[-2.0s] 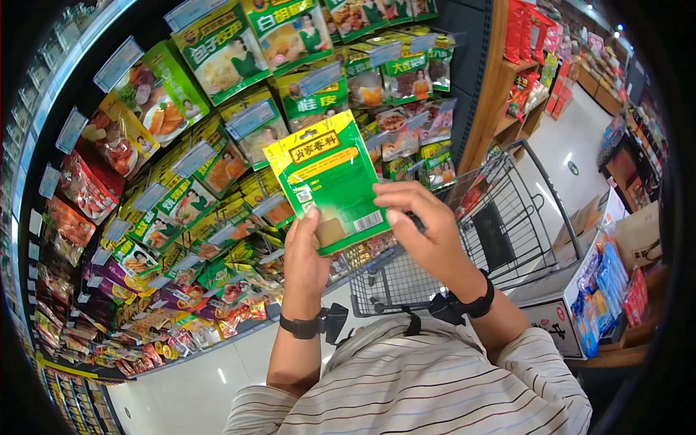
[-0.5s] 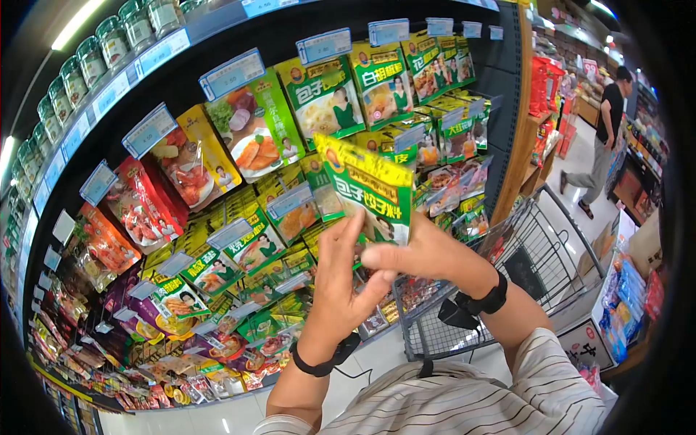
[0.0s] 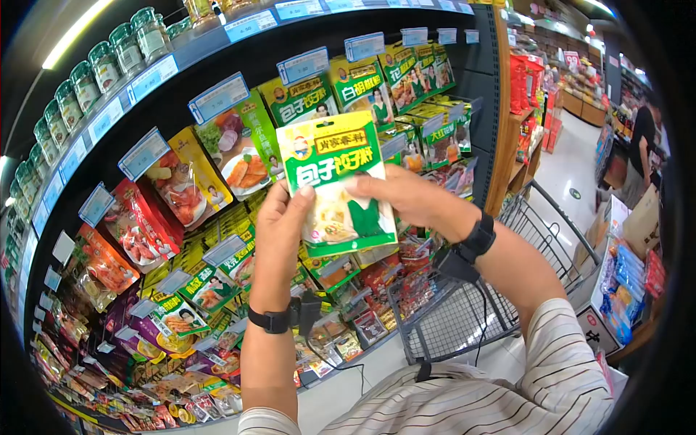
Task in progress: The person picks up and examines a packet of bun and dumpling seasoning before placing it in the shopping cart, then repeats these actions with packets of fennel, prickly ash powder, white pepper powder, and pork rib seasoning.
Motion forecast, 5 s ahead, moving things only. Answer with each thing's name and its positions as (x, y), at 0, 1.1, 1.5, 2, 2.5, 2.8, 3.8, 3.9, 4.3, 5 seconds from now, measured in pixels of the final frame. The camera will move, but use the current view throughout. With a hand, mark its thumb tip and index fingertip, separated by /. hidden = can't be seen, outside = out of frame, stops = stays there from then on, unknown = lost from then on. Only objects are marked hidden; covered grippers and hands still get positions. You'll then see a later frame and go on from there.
green bun and dumpling seasoning packet: (337, 185) (308, 121) (310, 118) (302, 119) (300, 128) stops
gray wire shopping cart: (489, 285) (489, 285) (489, 285) (489, 285) (489, 285) (489, 285) (495, 281) (495, 281) (500, 285) (505, 289)
left hand: (306, 187)/(312, 179) (285, 116)/(290, 118) (289, 112)/(292, 117) (286, 122)/(275, 123) (358, 185)/(358, 177) (508, 337)/(517, 365) (427, 338)/(414, 335) (425, 339)/(413, 337) (424, 358)/(413, 357) (448, 365)/(433, 363)
right hand: (352, 179)/(340, 189) (337, 40)/(329, 47) (338, 45)/(327, 51) (349, 86)/(339, 93) (427, 223)/(409, 230) (464, 283)/(452, 291) (502, 333)/(500, 327) (501, 336)/(501, 331) (508, 339)/(510, 335) (523, 337)/(525, 333)

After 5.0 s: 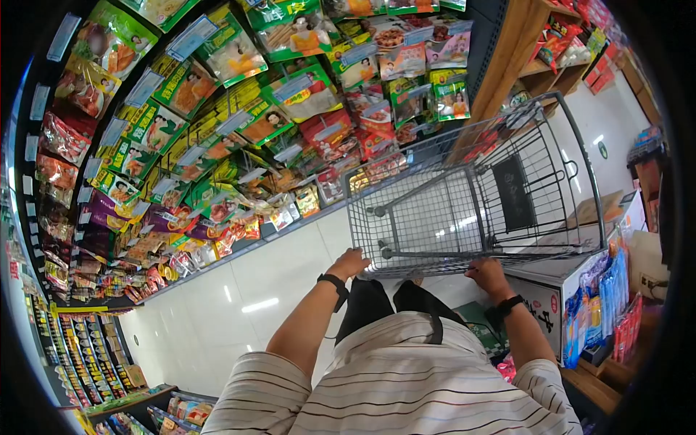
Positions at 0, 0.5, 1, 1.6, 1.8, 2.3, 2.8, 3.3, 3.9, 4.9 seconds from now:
gray wire shopping cart: (470, 201) (475, 190) (471, 189) (461, 182) (459, 184) (461, 183) (460, 186) (461, 186) (457, 190) (463, 191)
bunch of green-yellow pork rib seasoning packets: (304, 92) (304, 92) (304, 92) (304, 92) (304, 92) (310, 87) (307, 89) (304, 97) (313, 111) (316, 103)
left hand: (370, 262)/(361, 252) (360, 250)/(352, 239) (287, 129)/(271, 116) (290, 90)/(271, 72) (288, 87)/(271, 72) (288, 83)/(275, 71) (281, 88)/(281, 82) (281, 101)/(282, 103) (284, 102)/(290, 99) (286, 102)/(292, 97)
right hand: (466, 274)/(472, 270) (463, 263)/(472, 264) (461, 244)/(462, 243) (402, 215)/(404, 214) (395, 211)/(397, 211) (376, 199)/(377, 199) (376, 208)/(376, 211) (374, 208)/(374, 210) (365, 198)/(364, 200) (385, 193)/(382, 196)

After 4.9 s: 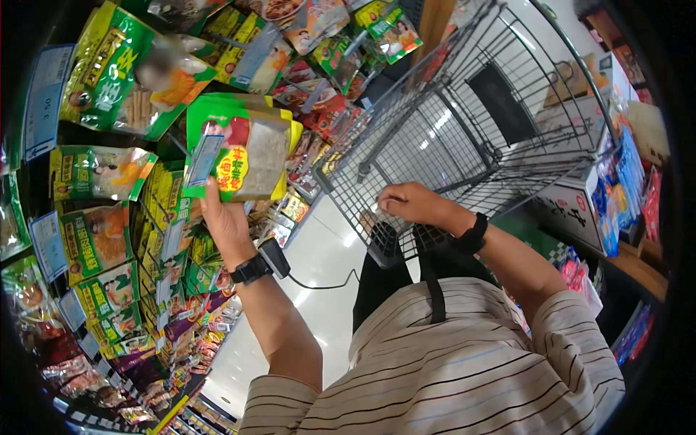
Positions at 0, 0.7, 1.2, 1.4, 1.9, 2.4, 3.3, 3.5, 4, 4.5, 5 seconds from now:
bunch of green-yellow pork rib seasoning packets: (241, 149) (236, 162) (255, 181) (303, 191) (389, 191) (452, 118) (455, 110) (439, 103) (443, 111) stops
left hand: (208, 179)/(209, 163) (200, 183)/(199, 171) (220, 189)/(224, 175) (267, 191)/(271, 177) (380, 184)/(377, 175) (347, 187)/(343, 181) (333, 196)/(333, 195) (332, 202)/(333, 200) (239, 188)/(242, 180) (191, 154)/(169, 144) (179, 126)/(175, 129)
right hand: (385, 205)/(382, 206) (269, 124)/(260, 92) (259, 147)/(257, 144) (317, 166)/(313, 155) (406, 188)/(406, 178) (455, 123)/(458, 121) (456, 98)/(457, 103) (448, 81)/(447, 87) (429, 96)/(424, 103) (334, 129)/(330, 138) (350, 165)/(345, 173)

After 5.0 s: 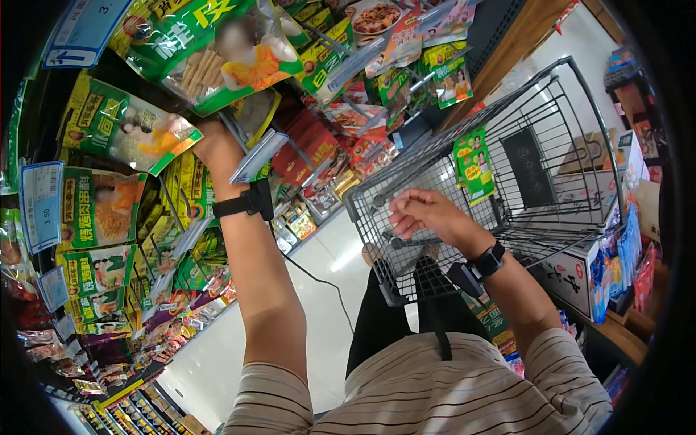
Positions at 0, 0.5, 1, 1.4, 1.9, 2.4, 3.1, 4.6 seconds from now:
gray wire shopping cart: (478, 185) (478, 185) (478, 185) (478, 185) (478, 185) (478, 185) (478, 185) (502, 202)
bunch of green-yellow pork rib seasoning packets: (252, 114) (259, 108) (256, 110) (251, 116) (274, 118) (283, 126) (314, 142) (475, 194)
left hand: (225, 110)/(218, 111) (218, 96)/(210, 99) (222, 107)/(215, 113) (231, 122)/(226, 127) (237, 137)/(224, 122) (233, 157)/(223, 147) (249, 169)/(242, 156) (459, 193)/(458, 190)
right hand: (402, 203)/(393, 210) (397, 206)/(389, 215) (402, 216)/(396, 224) (412, 222)/(405, 229) (416, 225)/(410, 233) (417, 231)/(410, 238) (411, 225)/(401, 234) (510, 243)/(508, 241)

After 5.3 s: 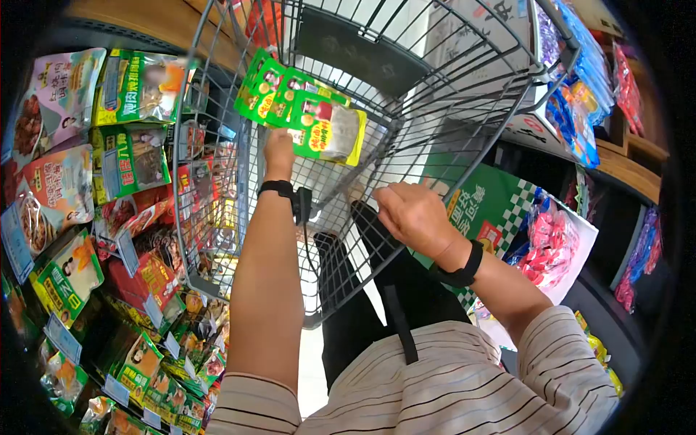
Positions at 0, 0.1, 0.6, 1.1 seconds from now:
gray wire shopping cart: (343, 136) (344, 137) (327, 146) (319, 170)
bunch of green-yellow pork rib seasoning packets: (318, 128) (318, 127) (331, 124) (326, 136)
left hand: (288, 134)/(290, 130) (287, 135)/(289, 130) (277, 130)/(273, 125) (263, 164)/(263, 158)

